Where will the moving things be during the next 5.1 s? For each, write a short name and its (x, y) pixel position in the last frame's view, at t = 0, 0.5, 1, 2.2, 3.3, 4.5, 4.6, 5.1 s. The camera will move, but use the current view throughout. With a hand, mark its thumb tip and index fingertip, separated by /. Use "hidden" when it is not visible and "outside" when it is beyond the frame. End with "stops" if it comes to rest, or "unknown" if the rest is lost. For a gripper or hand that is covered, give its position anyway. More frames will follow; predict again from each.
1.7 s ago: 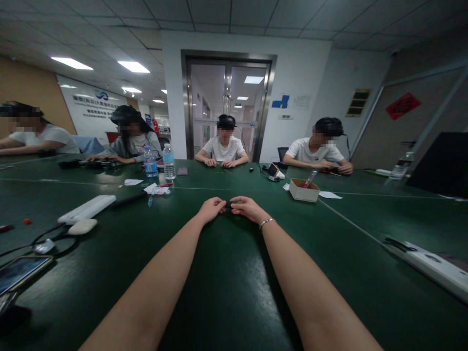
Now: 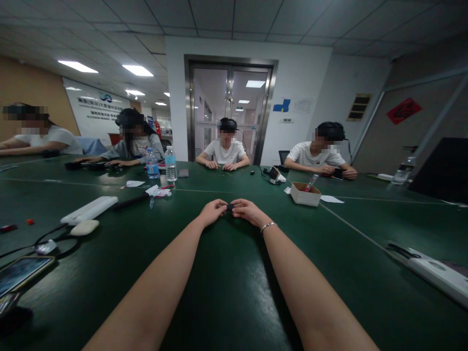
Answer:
left hand: (227, 208)/(228, 206) (226, 203)/(229, 207) (227, 205)/(226, 208) (228, 205)/(225, 213) (227, 205)/(225, 217) stops

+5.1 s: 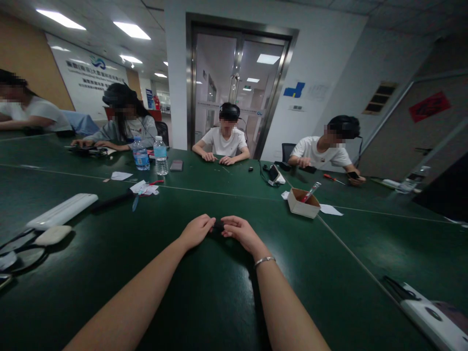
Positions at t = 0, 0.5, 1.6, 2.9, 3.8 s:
small black part with silver screw: (219, 226) (216, 224) (207, 226) stops
left hand: (215, 218)/(213, 230) (213, 216)/(210, 230) (203, 216)/(202, 229) (203, 220)/(206, 220) (204, 223)/(205, 218)
right hand: (224, 228)/(222, 221) (218, 230)/(219, 220) (210, 226)/(212, 218) stops

